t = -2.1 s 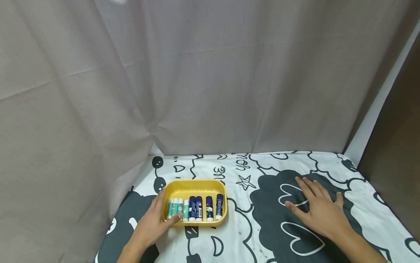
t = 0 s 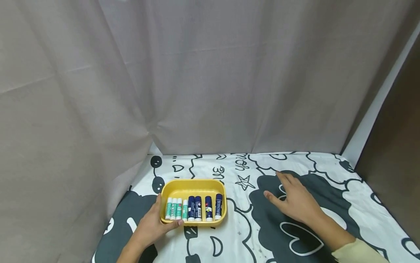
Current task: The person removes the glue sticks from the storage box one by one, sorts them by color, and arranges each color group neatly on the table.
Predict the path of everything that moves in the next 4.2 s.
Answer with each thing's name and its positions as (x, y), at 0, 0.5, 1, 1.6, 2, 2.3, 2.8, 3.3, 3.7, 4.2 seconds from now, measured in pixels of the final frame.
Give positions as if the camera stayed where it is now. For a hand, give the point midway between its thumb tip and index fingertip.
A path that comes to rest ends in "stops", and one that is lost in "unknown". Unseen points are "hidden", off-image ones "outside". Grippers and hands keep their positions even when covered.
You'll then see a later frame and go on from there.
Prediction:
right hand: (277, 181) (267, 182) (255, 183) (237, 184) (223, 187) (216, 189) (212, 196) (209, 201) (211, 202) (212, 198)

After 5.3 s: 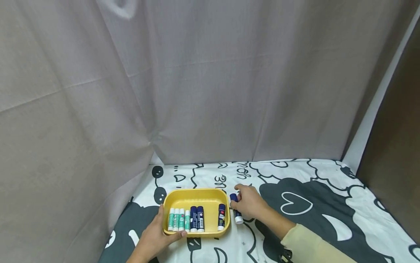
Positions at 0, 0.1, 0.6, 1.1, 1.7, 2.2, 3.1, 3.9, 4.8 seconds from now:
dark blue glue stick with colorful label: (236, 209) (239, 209) (251, 215) (253, 217) (253, 217) (251, 213) stops
right hand: (240, 195) (243, 195) (253, 202) (256, 208) (256, 203) (252, 201) (232, 192) (218, 197) (208, 213)

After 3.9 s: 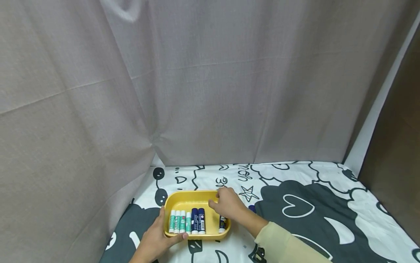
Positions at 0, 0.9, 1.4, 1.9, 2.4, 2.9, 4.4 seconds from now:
dark blue glue stick with white lettering: (201, 221) (201, 221) (201, 221) (202, 221) (206, 217) (214, 210) (257, 210)
right hand: (219, 199) (209, 215) (206, 216) (207, 215) (211, 209) (218, 200) (260, 201)

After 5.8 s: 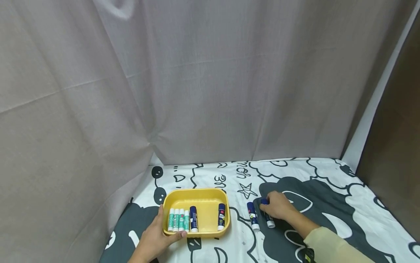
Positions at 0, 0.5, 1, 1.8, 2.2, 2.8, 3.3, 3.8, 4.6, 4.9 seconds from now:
right hand: (270, 204) (267, 196) (255, 193) (237, 191) (226, 195) (213, 203) (206, 212) (201, 215) (201, 218) (206, 212)

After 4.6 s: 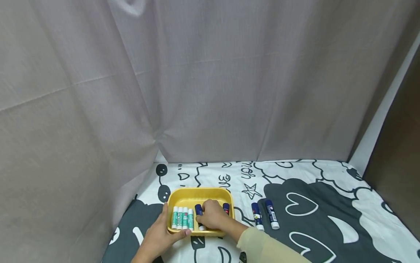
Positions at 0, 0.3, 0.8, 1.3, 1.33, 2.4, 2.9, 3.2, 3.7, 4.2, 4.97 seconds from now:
dark blue glue stick with white base: (200, 217) (204, 214) (213, 209) (223, 206) (224, 205) (269, 205) (284, 213) (288, 216) stops
right hand: (205, 217) (210, 211) (218, 204) (228, 201) (228, 201) (272, 199) (287, 206) (291, 211) (292, 207) (274, 191) (231, 199)

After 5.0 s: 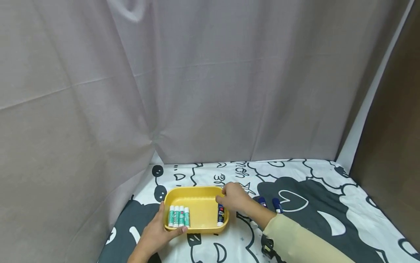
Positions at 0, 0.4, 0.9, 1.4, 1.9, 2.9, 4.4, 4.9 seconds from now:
dark blue glue stick with red mark: (221, 214) (221, 214) (218, 217) (216, 220) (219, 210) (245, 230) (274, 240) (288, 225)
right hand: (226, 196) (220, 204) (220, 207) (219, 209) (223, 199) (244, 214) (272, 226) (287, 211)

